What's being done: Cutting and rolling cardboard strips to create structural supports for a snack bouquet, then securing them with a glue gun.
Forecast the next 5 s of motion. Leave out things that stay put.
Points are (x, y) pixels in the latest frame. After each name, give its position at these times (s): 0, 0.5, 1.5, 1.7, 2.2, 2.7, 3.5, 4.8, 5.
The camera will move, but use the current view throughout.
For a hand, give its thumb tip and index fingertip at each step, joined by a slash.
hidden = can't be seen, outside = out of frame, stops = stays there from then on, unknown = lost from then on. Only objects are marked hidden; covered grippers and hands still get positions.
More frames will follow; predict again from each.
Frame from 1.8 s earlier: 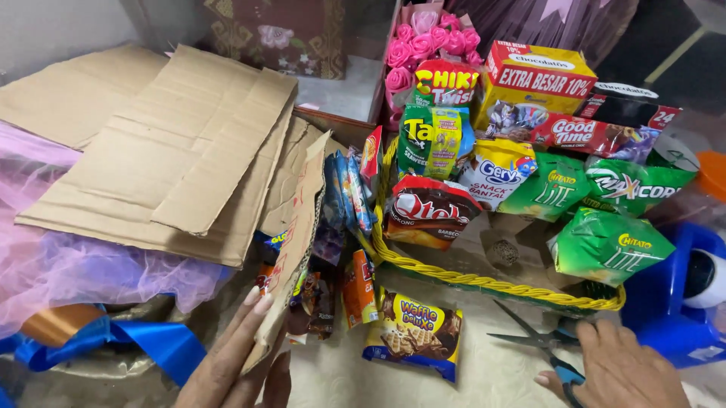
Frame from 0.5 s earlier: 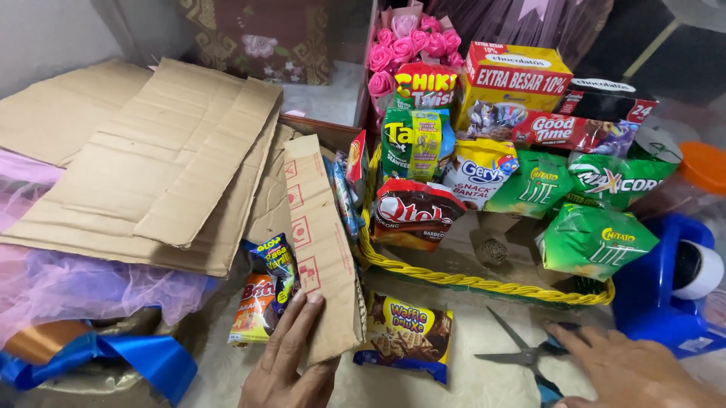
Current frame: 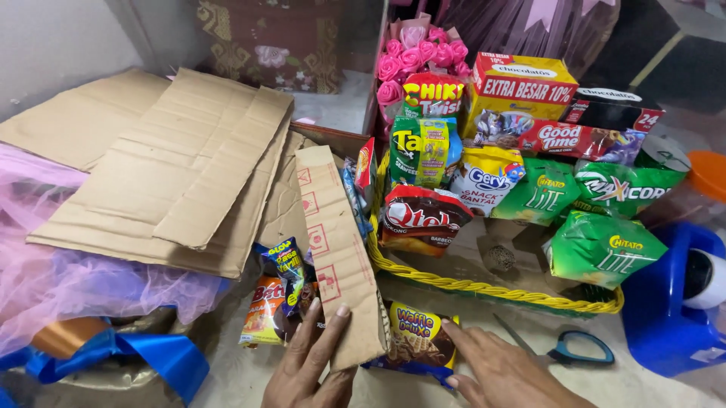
cardboard strip with red print: (340, 256) (361, 272) (377, 301) (377, 303) (374, 295) (373, 293) (373, 292) (379, 291) (381, 286)
Waffle Deluxe snack packet: (417, 339) (387, 339) (348, 340) stops
left hand: (346, 354)/(362, 341) (370, 376)/(363, 342) outside outside outside outside outside outside/(414, 402) (432, 401)/(424, 396)
right hand: (453, 383)/(446, 323) (420, 331)/(410, 309) outside outside outside outside outside (446, 407)/(435, 397) (460, 396)/(448, 383)

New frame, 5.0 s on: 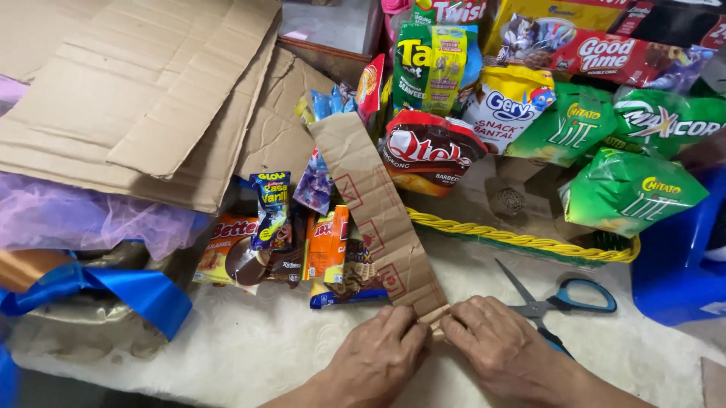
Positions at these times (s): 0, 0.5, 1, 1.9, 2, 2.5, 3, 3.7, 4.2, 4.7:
cardboard strip with red print: (379, 224) (390, 204) (398, 228) (492, 179) (490, 181) (495, 185) (513, 174) (525, 206) (513, 207) (510, 204)
blue-handled scissors: (538, 308) (538, 308) (538, 308) (538, 308) (538, 308) (594, 318) stops
left hand: (426, 340)/(418, 335) (448, 275)/(424, 264) (369, 192)/(347, 168) (460, 296)/(457, 296) (455, 294)/(453, 297) (485, 297)/(456, 292) (461, 278)/(453, 279) (444, 279)/(447, 279) (455, 283)/(452, 283) (445, 292)/(447, 291)
right hand: (456, 337)/(444, 324) (479, 315)/(469, 308) (465, 324)/(457, 321) (488, 306)/(478, 284) (495, 312)/(498, 276) (568, 321)/(572, 293) (489, 290)/(482, 286) (484, 290)/(484, 276) (478, 308)/(471, 293) (483, 300)/(479, 276)

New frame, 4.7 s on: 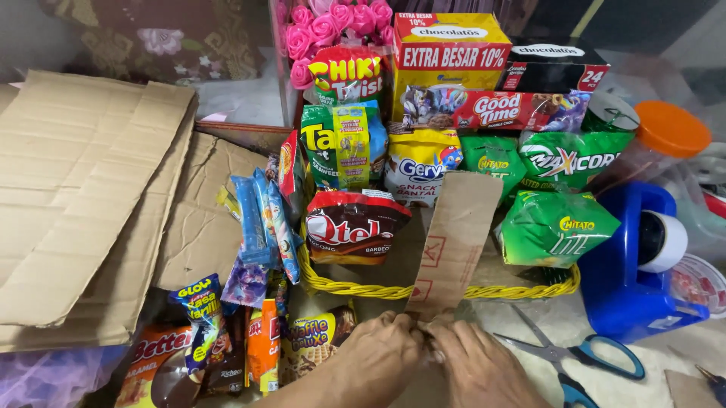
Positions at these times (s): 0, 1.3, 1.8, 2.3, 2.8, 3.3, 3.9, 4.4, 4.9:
cardboard strip with red print: (451, 249) (440, 290) (451, 293) (431, 299) (426, 311) (426, 314) (431, 335) (435, 354) (429, 349)
left hand: (405, 353)/(409, 350) (418, 366)/(411, 344) (408, 366)/(404, 361) (420, 371)/(409, 344) (416, 375)/(404, 365) (422, 360)/(419, 367) (417, 375)/(406, 377) (428, 357)/(413, 351) (419, 355)/(408, 341)
right hand: (443, 356)/(434, 332) (442, 367)/(442, 354) (451, 374)/(449, 356) (454, 365)/(442, 356) (446, 377)/(448, 359) (450, 367)/(441, 362) (452, 384)/(462, 367) (449, 355)/(444, 353) (444, 360)/(441, 337)

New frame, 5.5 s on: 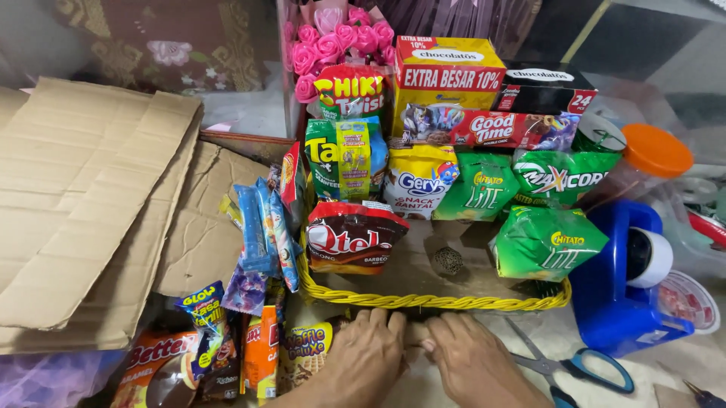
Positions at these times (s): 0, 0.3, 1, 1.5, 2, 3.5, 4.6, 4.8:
cardboard strip with red print: (416, 337) (421, 345) (437, 356) (446, 341) (439, 341) (433, 338) (453, 351) (461, 354)
left hand: (405, 346)/(395, 332) (401, 351)/(401, 336) (440, 381)/(453, 325) (463, 373)/(450, 294) (445, 368)/(444, 296) (442, 362)/(435, 293) (447, 368)/(448, 303) (439, 349)/(455, 333)
right hand: (430, 342)/(433, 342) (437, 351)/(440, 356) (465, 359)/(442, 349) (471, 346)/(445, 348) (471, 352)/(475, 370) (602, 343)/(601, 318) (460, 368)/(456, 330) (463, 372)/(461, 331)

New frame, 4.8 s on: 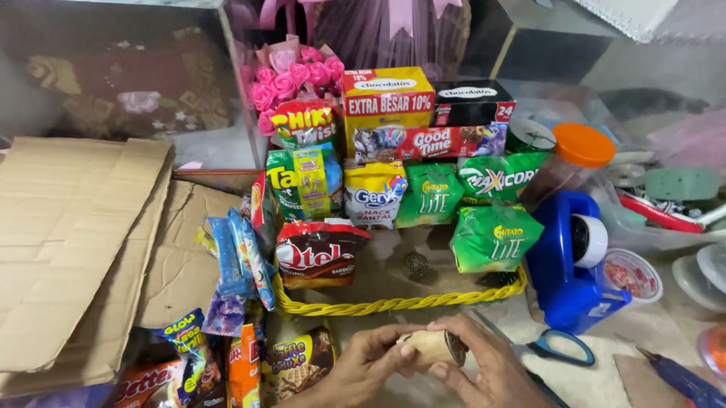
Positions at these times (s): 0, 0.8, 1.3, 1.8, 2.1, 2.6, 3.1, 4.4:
cardboard strip with red print: (432, 349) (422, 349) (428, 355) (426, 349) (417, 345) (406, 342) (410, 346) (420, 355)
blue-handled scissors: (520, 349) (520, 349) (520, 349) (520, 349) (520, 349) (520, 349) (520, 349) (531, 364)
left hand: (411, 347)/(427, 331) (417, 344)/(417, 337) (411, 339)/(417, 338) (400, 338)/(407, 305) (431, 367)/(420, 319) (421, 359)/(420, 328) (416, 366)/(418, 325) (429, 378)/(432, 351)
right hand: (434, 365)/(430, 328) (433, 362)/(424, 326) (431, 365)/(424, 343) (447, 362)/(442, 343) (445, 364)/(442, 342) (426, 365)/(428, 350) (427, 372)/(412, 341) (561, 405)/(570, 369)

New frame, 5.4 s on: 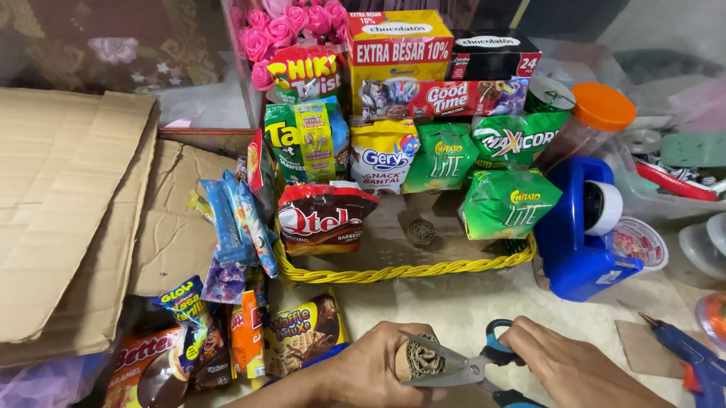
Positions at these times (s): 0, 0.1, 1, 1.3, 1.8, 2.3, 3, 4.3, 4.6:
cardboard strip with red print: (420, 358) (420, 358) (413, 360) (416, 364) (422, 372) (430, 359) (410, 331) (427, 339) (428, 349)
blue-handled scissors: (474, 368) (470, 367) (452, 360) (448, 361) (459, 366) (474, 353) (492, 336) (525, 319) (525, 319)
left hand: (446, 394)/(430, 374) (446, 392)/(438, 376) (435, 380)/(428, 375) (442, 387)/(433, 378) (428, 389)/(411, 375) (456, 388)/(431, 372) (438, 358)/(407, 348) (439, 364)/(431, 340) (444, 374)/(428, 350)
right hand: outside/(499, 346) outside/(493, 343) (462, 406)/(502, 362) (448, 397)/(488, 357) (467, 390)/(502, 372) unknown

